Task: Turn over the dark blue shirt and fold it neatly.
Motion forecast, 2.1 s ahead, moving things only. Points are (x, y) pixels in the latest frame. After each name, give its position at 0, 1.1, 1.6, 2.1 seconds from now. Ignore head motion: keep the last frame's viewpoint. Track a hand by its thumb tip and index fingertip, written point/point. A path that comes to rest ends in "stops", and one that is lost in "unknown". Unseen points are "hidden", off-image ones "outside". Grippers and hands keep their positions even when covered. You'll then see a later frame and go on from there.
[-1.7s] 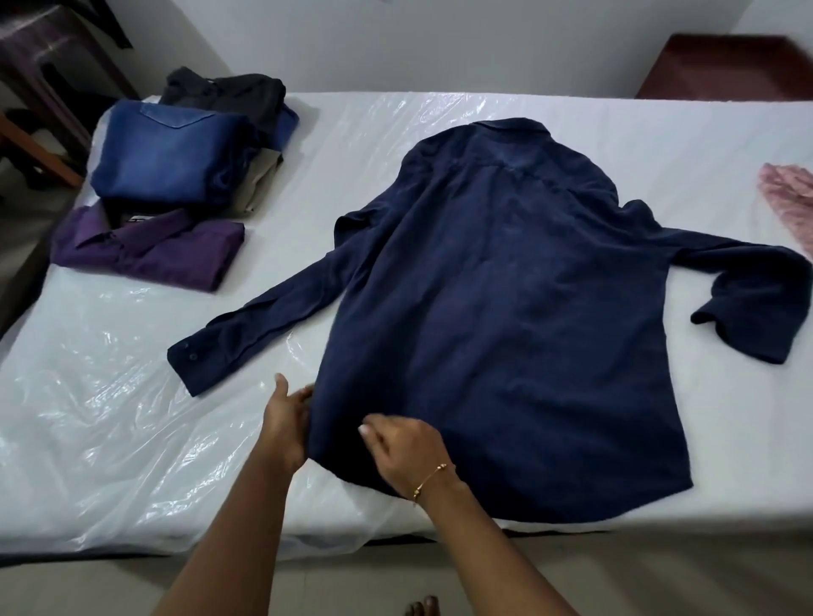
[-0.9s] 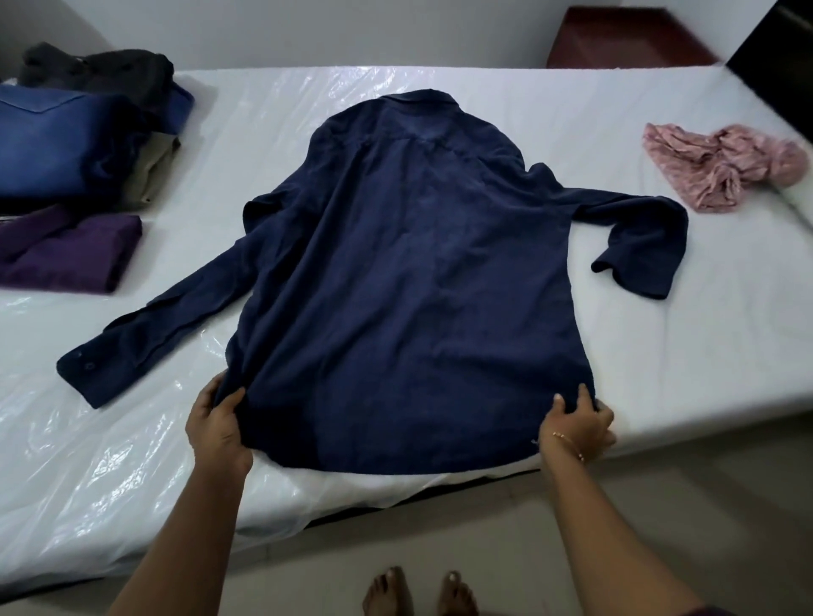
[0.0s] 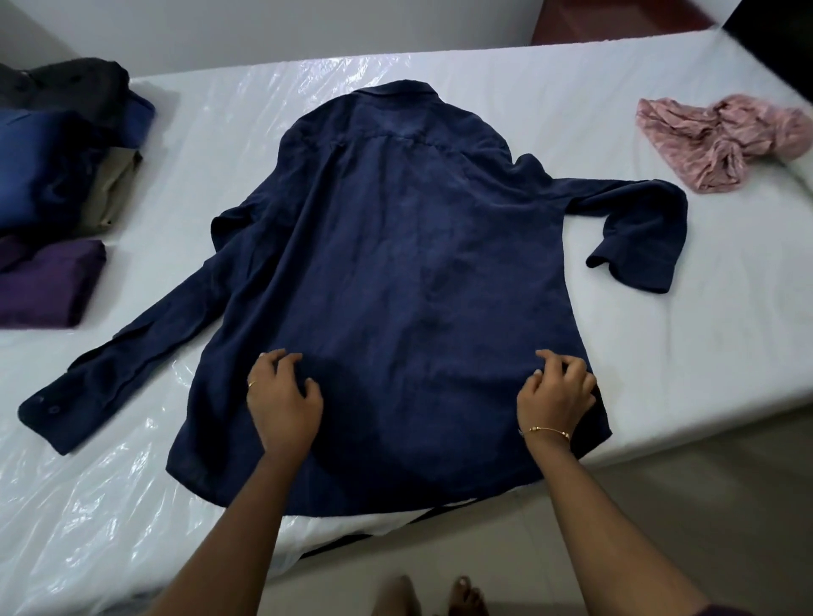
dark blue long-sleeved shirt: (404, 298) (419, 206) (444, 177) (409, 238)
left hand: (310, 378)/(300, 355) (548, 195)/(536, 183) unknown
right hand: (539, 376)/(540, 355) (689, 199)/(695, 198) (507, 197)/(503, 186) (484, 220)/(484, 218)

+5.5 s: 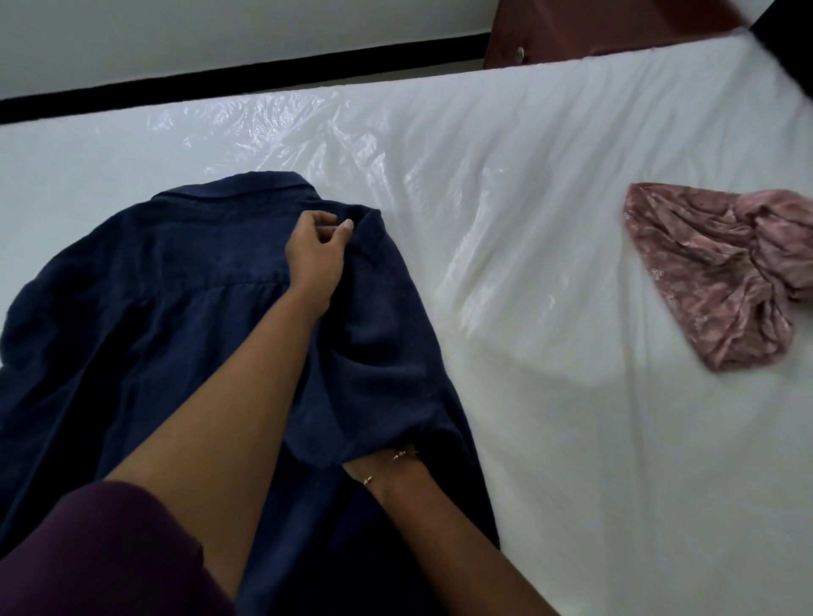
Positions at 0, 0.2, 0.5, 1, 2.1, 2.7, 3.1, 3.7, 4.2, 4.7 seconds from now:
dark blue long-sleeved shirt: (241, 432) (244, 448) (226, 475) (190, 551) (164, 577) outside outside outside outside (179, 550)
left hand: (342, 219)/(337, 221) (295, 237)/(301, 256) (232, 316)/(253, 350) (155, 406)/(133, 407) outside outside outside outside outside (202, 504)/(193, 448)

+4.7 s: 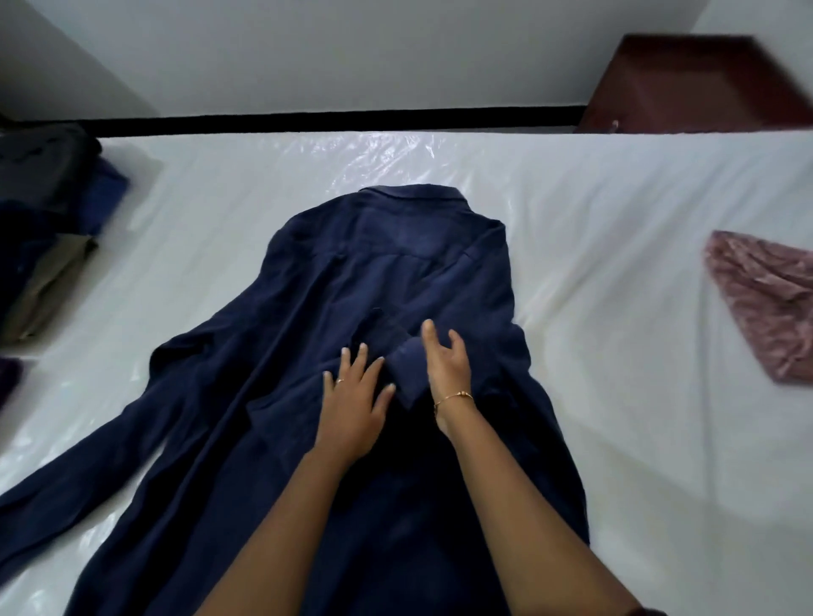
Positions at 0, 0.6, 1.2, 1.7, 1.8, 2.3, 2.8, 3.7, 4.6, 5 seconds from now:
dark blue long-sleeved shirt: (368, 413) (362, 410) (370, 430) (356, 465) (350, 466) (329, 502) (302, 542) (278, 591) (284, 547) (269, 593)
left hand: (395, 380)/(379, 353) (438, 431)/(427, 427) (517, 393)/(508, 377) (454, 386)/(452, 386) (468, 422)/(468, 401) (481, 563)/(454, 479) outside outside outside outside
right hand: (418, 333)/(440, 329) (488, 409)/(483, 392) (565, 519)/(566, 477) outside/(483, 609) outside outside outside outside outside outside

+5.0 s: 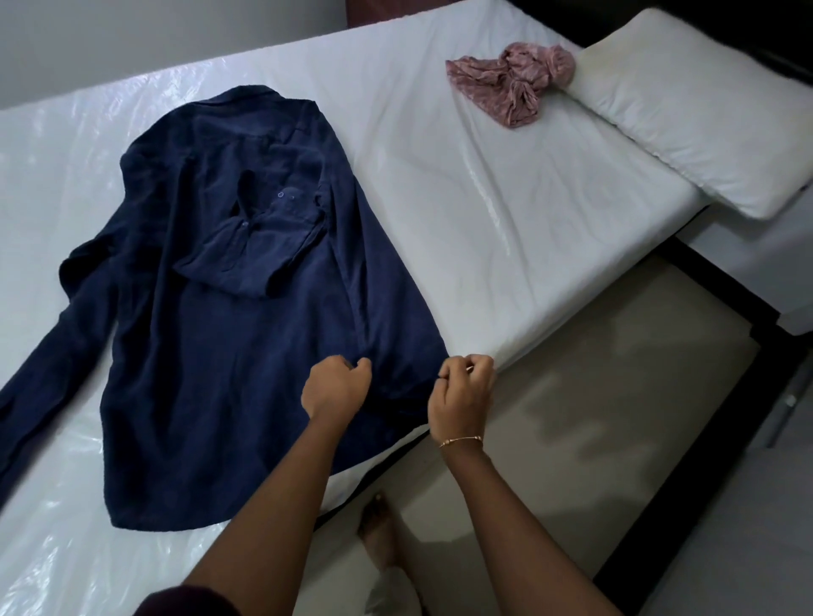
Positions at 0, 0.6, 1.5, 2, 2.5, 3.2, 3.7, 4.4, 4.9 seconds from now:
dark blue long-sleeved shirt: (248, 298) (252, 277) (246, 222) (243, 228) (249, 240) (260, 251) (250, 243) (241, 237) (258, 243)
left hand: (358, 359)/(355, 380) (319, 269)/(316, 268) (291, 186)/(289, 197) (238, 144)/(240, 162) (223, 157)/(202, 173) (175, 236)/(184, 245) (109, 260)/(116, 260) (144, 236)/(100, 254) (244, 252)/(213, 224)
right hand: (450, 376)/(440, 376) (382, 283)/(374, 283) (310, 187)/(313, 205) (302, 194)/(306, 180) (290, 209)/(293, 200) (244, 245)/(253, 252) (249, 211)/(258, 208) (243, 182)/(245, 180) (315, 164)/(313, 158)

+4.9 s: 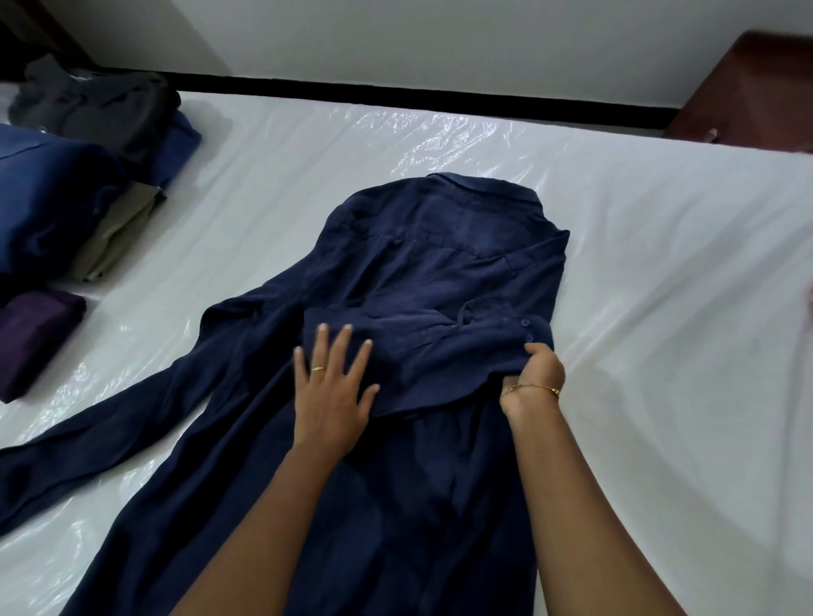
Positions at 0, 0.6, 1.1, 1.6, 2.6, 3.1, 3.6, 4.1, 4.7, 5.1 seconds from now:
dark blue long-sleeved shirt: (387, 400) (386, 402) (376, 409) (378, 411) (370, 409) (339, 374) (370, 369) (378, 365) (380, 350) (385, 353)
left hand: (369, 394)/(360, 346) (327, 321)/(365, 328) (371, 362)/(377, 364) (375, 406)/(369, 400) (231, 337)/(205, 305) (155, 252)/(173, 241) (285, 252)/(274, 252) (241, 204)/(244, 219) (330, 204)/(324, 232) (288, 177)/(297, 184)
right hand: (518, 346)/(522, 332) (358, 373)/(348, 338) (388, 361)/(398, 329) (394, 388)/(408, 346) (236, 351)/(252, 322) (205, 318)/(202, 321) (343, 286)/(350, 274) (314, 264)/(344, 254) (332, 275)/(354, 256) (325, 266)/(353, 249)

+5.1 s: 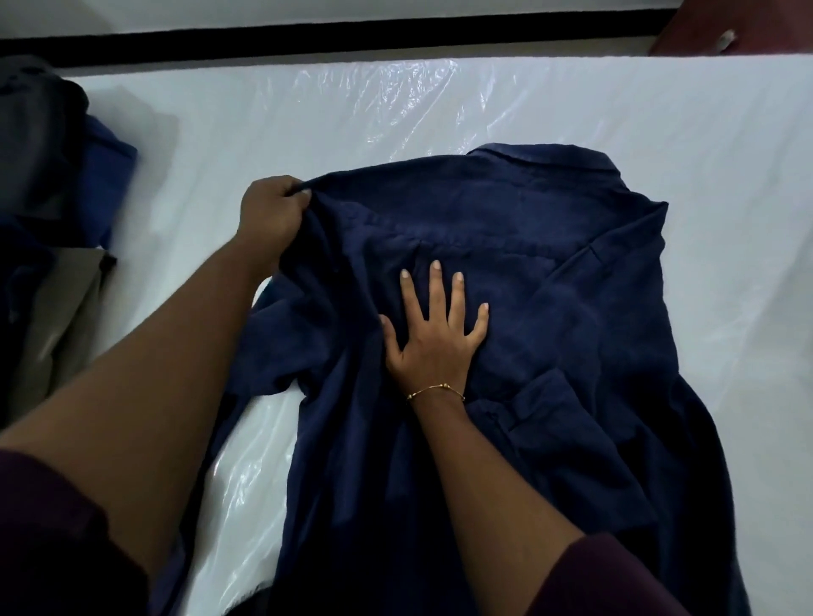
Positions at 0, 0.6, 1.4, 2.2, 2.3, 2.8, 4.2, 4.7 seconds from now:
dark blue long-sleeved shirt: (495, 413) (497, 406) (483, 490) (498, 504) (498, 511) (509, 493) (523, 443) (517, 459)
left hand: (297, 192)/(309, 199) (309, 187)/(279, 231) (179, 374)/(211, 386) (184, 335)/(181, 308) (263, 398)/(286, 365) (341, 485)/(323, 473) (340, 438)/(351, 408) (319, 434)/(307, 390)
right hand: (384, 313)/(407, 276) (386, 312)/(413, 277) (245, 408)/(256, 352) (331, 309)/(294, 310) (370, 306)/(316, 317) (441, 362)/(430, 358) (511, 293)/(500, 282) (506, 283)/(504, 292)

